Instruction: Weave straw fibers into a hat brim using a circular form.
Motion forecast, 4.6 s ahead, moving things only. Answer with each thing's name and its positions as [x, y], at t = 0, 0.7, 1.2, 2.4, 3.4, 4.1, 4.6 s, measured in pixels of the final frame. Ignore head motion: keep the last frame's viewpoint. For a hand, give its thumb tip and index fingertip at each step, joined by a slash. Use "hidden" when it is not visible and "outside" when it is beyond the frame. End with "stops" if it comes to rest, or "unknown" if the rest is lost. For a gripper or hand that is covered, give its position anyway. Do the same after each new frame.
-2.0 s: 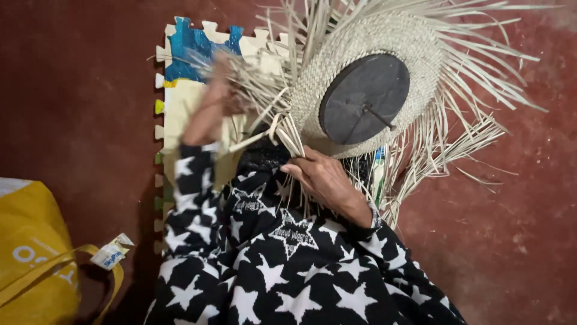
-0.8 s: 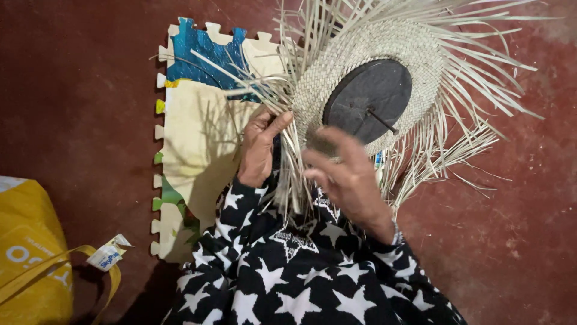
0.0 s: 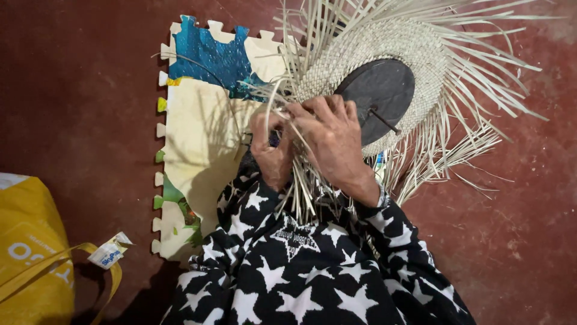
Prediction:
woven straw hat on dark circular form: [371, 92] [372, 92] [373, 91] [382, 88] [389, 97] [386, 95] [381, 90]
left hand: [293, 116]/[282, 115] [298, 115]/[291, 117] [288, 119]/[285, 128] [283, 128]/[291, 127] [287, 120]/[294, 122] [286, 129]/[290, 118] [289, 112]/[290, 116]
right hand: [293, 121]/[288, 119] [293, 212]/[277, 187] [253, 200]/[248, 192] [291, 122]/[295, 124] [311, 135]/[302, 134] [294, 117]/[299, 118] [300, 126]/[301, 128]

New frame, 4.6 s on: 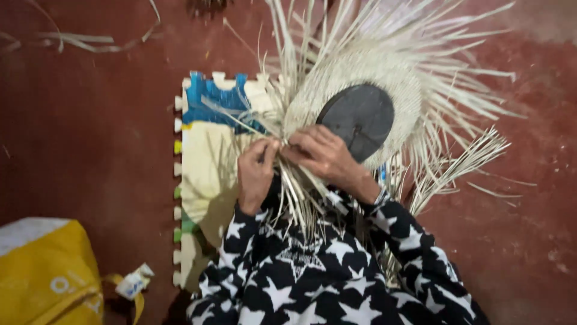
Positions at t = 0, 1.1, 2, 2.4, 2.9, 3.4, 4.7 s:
right hand: [286, 152]/[287, 153] [289, 148]/[288, 150] [281, 131]/[284, 131] [284, 152]/[285, 151] [306, 153]/[299, 158] [291, 148]/[299, 147] [300, 147]/[291, 143]

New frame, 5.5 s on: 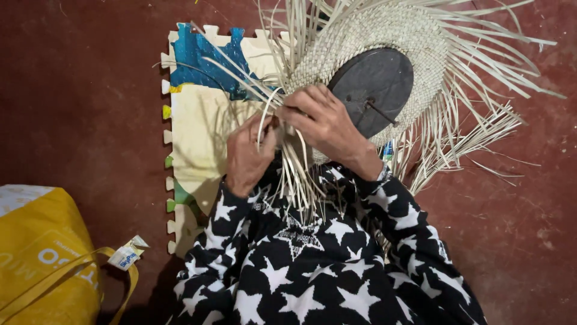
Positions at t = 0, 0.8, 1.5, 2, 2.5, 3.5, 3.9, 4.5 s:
left hand: [274, 129]/[275, 120] [272, 116]/[279, 112] [274, 117]/[280, 111] [277, 117]/[280, 111] [282, 116]/[283, 110] [279, 129]/[284, 104] [271, 156]/[281, 108] [279, 110]/[283, 105]
right hand: [283, 114]/[281, 116] [284, 128]/[282, 125] [284, 116]/[293, 123] [297, 115]/[303, 130] [281, 100]/[286, 97] [280, 101]/[282, 104] [281, 96]/[288, 96] [286, 100]/[284, 101]

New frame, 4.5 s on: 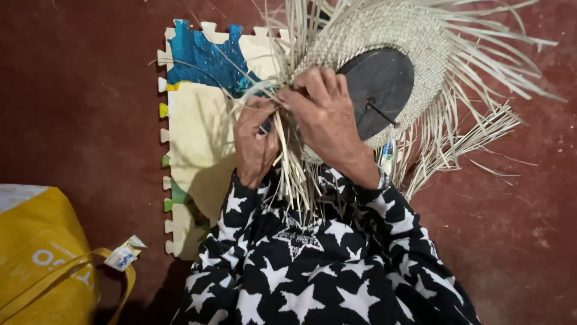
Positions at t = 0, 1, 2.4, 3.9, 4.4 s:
left hand: [279, 110]/[283, 104] [301, 105]/[288, 94] [287, 103]/[281, 103] [291, 102]/[283, 100] [290, 123]/[277, 105]
right hand: [286, 100]/[284, 100] [311, 191]/[295, 167] [309, 142]/[309, 139] [304, 102]/[309, 111] [297, 111]/[293, 106]

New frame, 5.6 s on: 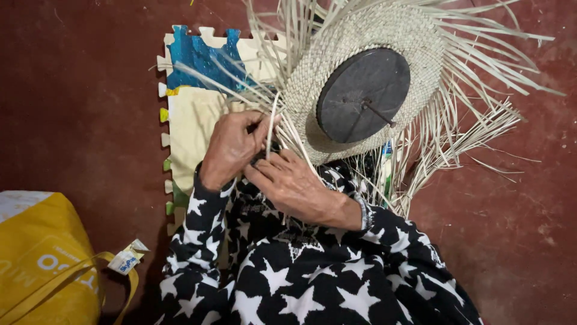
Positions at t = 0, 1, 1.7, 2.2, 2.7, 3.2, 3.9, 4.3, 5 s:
left hand: [273, 114]/[271, 132] [271, 126]/[276, 132] [267, 135]/[269, 115] [268, 115]/[272, 109] [271, 120]/[270, 123] [265, 119]/[270, 110] [277, 114]/[281, 109] [276, 108]/[284, 108] [277, 105]/[279, 110]
right hand: [254, 177]/[243, 169] [280, 111]/[277, 107] [280, 110]/[279, 116] [281, 125]/[279, 121] [269, 115]/[268, 112] [277, 108]/[284, 117] [284, 95]/[287, 99] [280, 97]/[293, 104] [296, 127]/[296, 124]

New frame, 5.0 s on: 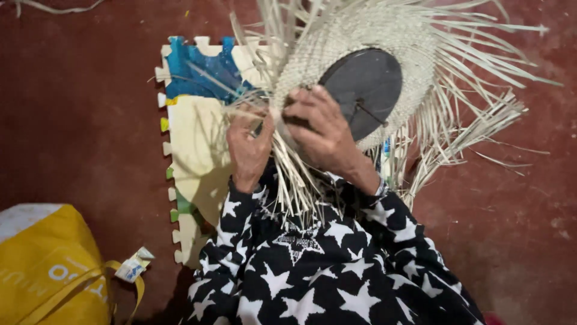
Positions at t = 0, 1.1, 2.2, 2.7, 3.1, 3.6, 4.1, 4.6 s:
woven straw hat on dark circular form: [357, 83] [342, 94] [349, 89] [355, 90] stops
single thin straw strand: [202, 87] [203, 88] [295, 88] hidden hidden hidden hidden hidden
left hand: [266, 111]/[270, 116] [234, 138]/[232, 138] [259, 116]/[261, 120] [259, 116]/[261, 120] [259, 124]/[265, 117] [260, 123]/[270, 119] [262, 116]/[267, 118] [267, 112]/[270, 118]
right hand: [285, 132]/[285, 129] [274, 204]/[274, 190] [316, 131]/[311, 125] [266, 128]/[260, 118] [257, 114]/[265, 113] [258, 117]/[258, 112] [264, 114]/[265, 113] [258, 104]/[261, 94]

